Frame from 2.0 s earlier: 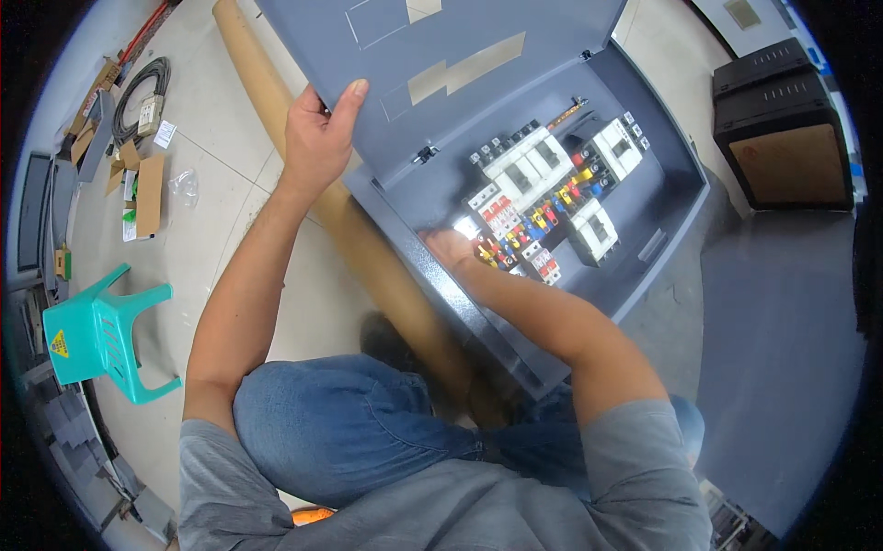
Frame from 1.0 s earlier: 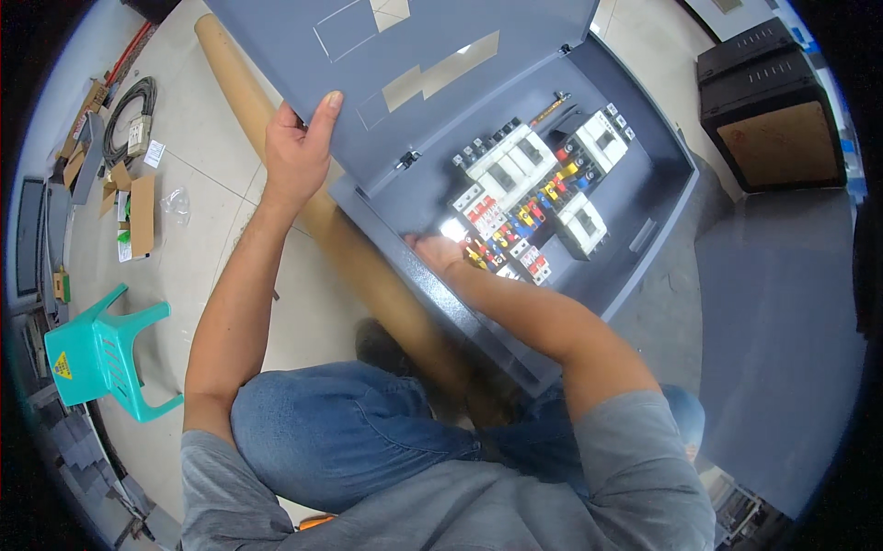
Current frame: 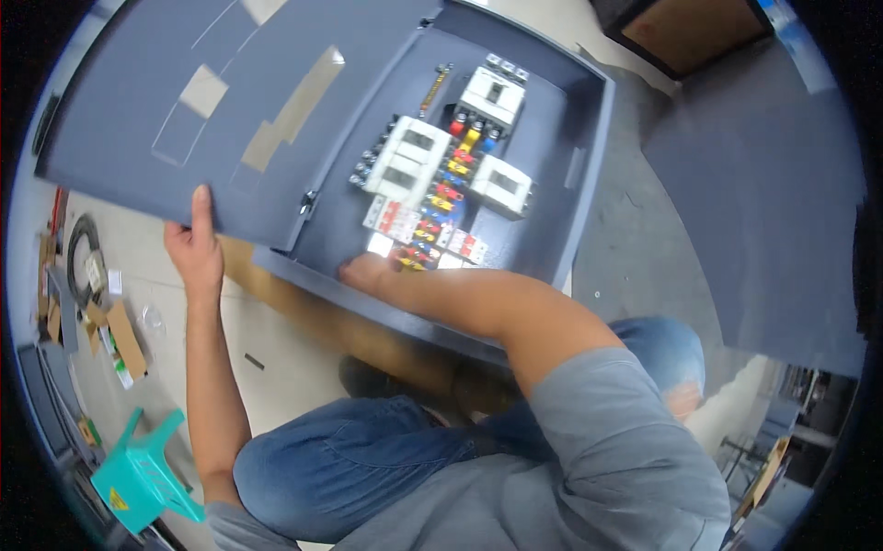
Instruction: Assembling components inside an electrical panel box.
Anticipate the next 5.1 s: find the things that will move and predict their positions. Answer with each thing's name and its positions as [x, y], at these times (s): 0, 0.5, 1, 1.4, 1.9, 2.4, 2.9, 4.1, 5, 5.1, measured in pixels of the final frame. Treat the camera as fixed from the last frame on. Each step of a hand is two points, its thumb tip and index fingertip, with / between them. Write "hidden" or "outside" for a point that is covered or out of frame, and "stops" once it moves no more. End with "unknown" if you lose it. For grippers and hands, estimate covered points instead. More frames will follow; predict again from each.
gray hinged panel cover with cutouts: [237, 99] [238, 96] [239, 96] [239, 95] [239, 94] [255, 87] [246, 65] [243, 57] stops
left hand: [203, 189]/[207, 183] [200, 187]/[203, 179] [203, 185]/[207, 180] [203, 185]/[207, 179] [204, 184]/[208, 176] [214, 185]/[218, 180] [218, 177]/[220, 172] stops
right hand: [352, 280]/[355, 280] [353, 278]/[350, 265] [355, 279]/[353, 268] [357, 281]/[355, 269] [365, 286]/[368, 274] [372, 277]/[359, 271] [380, 276]/[385, 271] [387, 260]/[392, 254] [392, 265]/[383, 255] [387, 263]/[378, 251]

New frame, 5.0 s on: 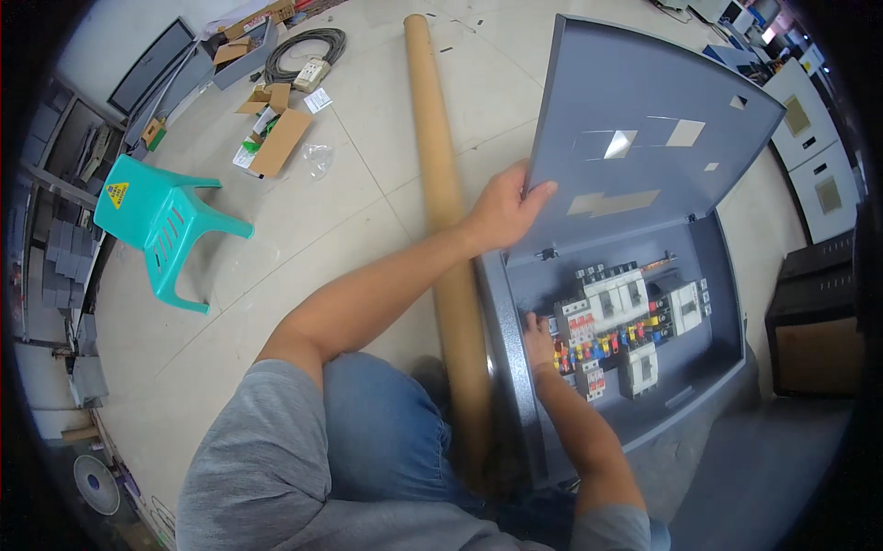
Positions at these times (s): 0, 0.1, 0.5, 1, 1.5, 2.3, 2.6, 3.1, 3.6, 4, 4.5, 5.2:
right hand: [525, 340]/[525, 328] [524, 336]/[525, 322] [513, 328]/[521, 313] [513, 328]/[519, 316] [510, 331]/[517, 317] [517, 332]/[520, 327] [512, 331]/[517, 315] stops

